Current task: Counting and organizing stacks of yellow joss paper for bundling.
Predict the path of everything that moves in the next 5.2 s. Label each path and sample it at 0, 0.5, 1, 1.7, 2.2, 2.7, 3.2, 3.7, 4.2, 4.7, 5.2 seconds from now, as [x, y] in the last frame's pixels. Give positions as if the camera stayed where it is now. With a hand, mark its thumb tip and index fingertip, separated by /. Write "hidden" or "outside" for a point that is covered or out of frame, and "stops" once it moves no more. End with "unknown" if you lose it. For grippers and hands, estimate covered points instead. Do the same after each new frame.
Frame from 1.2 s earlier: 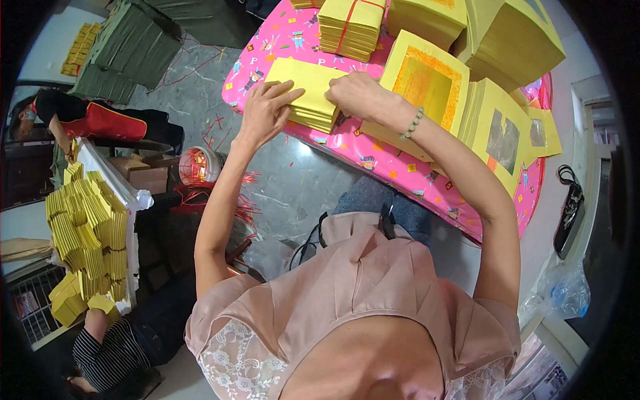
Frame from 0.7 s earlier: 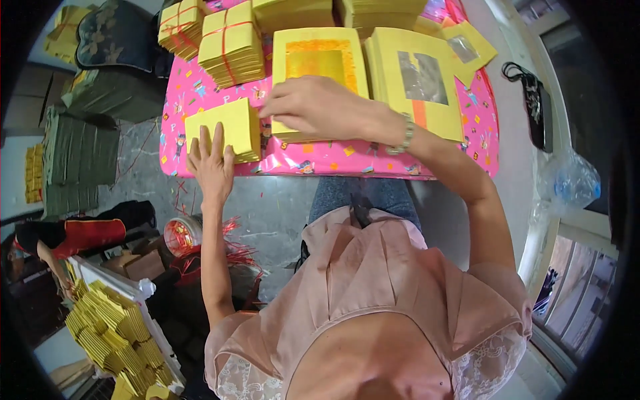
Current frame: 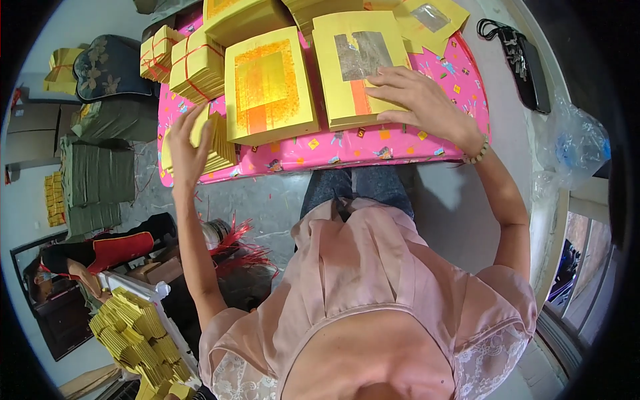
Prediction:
sheaf of yellow joss paper with silver foil: [362, 62] [361, 61] [361, 61] [361, 59] [360, 48] [361, 51] [370, 36] [375, 51] [361, 31] [366, 41] [406, 49]
left hand: [211, 123]/[205, 105] [350, 115]/[351, 96] [352, 112]/[349, 96] [346, 107]/[350, 94] [348, 87]/[356, 61] [329, 87]/[356, 65] [345, 49]/[341, 44] [353, 70]/[353, 66] [339, 37]/[342, 40] [348, 52]/[354, 56] [361, 54]/[334, 29]
right hand: [382, 115]/[374, 89] [381, 110]/[373, 95] [380, 101]/[374, 94] [385, 109]/[377, 89] [409, 84]/[387, 73] [399, 85]/[380, 59] [389, 60]/[383, 46] [411, 86]/[405, 67] [394, 71]/[386, 50] [416, 89]/[416, 77] [406, 65]/[412, 45]

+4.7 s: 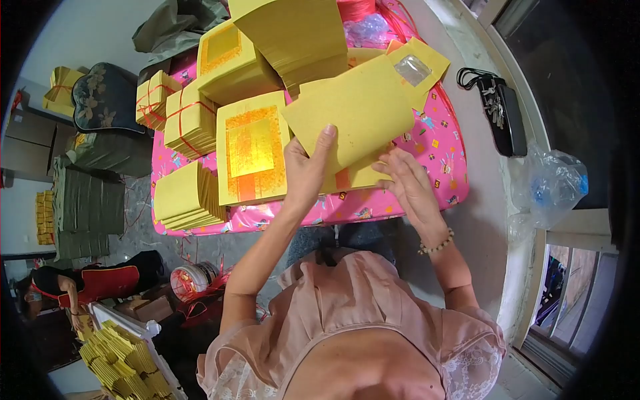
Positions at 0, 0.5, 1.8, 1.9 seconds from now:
sheaf of yellow joss paper with silver foil: [350, 112] [387, 119] [387, 134] [389, 134]
left hand: [333, 127]/[338, 127] [345, 128]/[320, 99] [368, 137]/[362, 113] [371, 137]/[365, 111]
right hand: [396, 157]/[396, 141] [386, 137]/[393, 113] [396, 129]/[396, 114] [401, 126]/[398, 114]

